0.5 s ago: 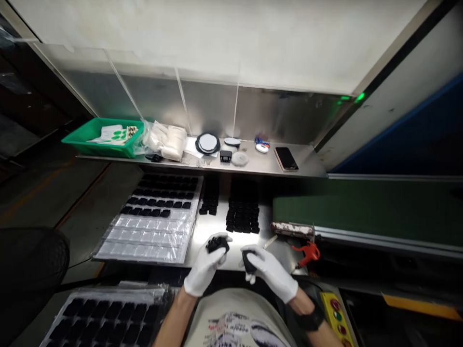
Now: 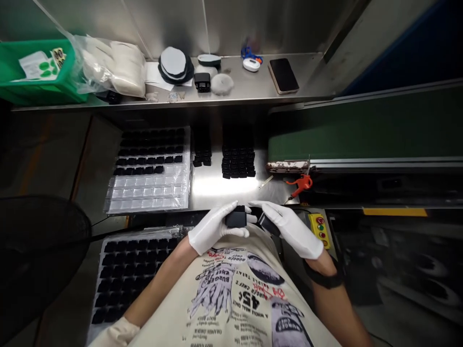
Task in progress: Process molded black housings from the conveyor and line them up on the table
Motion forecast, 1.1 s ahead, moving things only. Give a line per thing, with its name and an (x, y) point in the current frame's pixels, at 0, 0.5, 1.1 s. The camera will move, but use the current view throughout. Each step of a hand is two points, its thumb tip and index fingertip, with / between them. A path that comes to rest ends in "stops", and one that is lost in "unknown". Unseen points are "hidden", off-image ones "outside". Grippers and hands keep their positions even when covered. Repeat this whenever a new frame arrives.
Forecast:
stack of black housings: (236, 218) (243, 225) (240, 213)
stack of black housings: (268, 225) (266, 228) (260, 217)
left hand: (244, 210)/(252, 211) (258, 233)/(259, 216) (260, 213)/(255, 206)
right hand: (261, 206)/(248, 206) (271, 198)/(245, 213) (261, 203)/(250, 192)

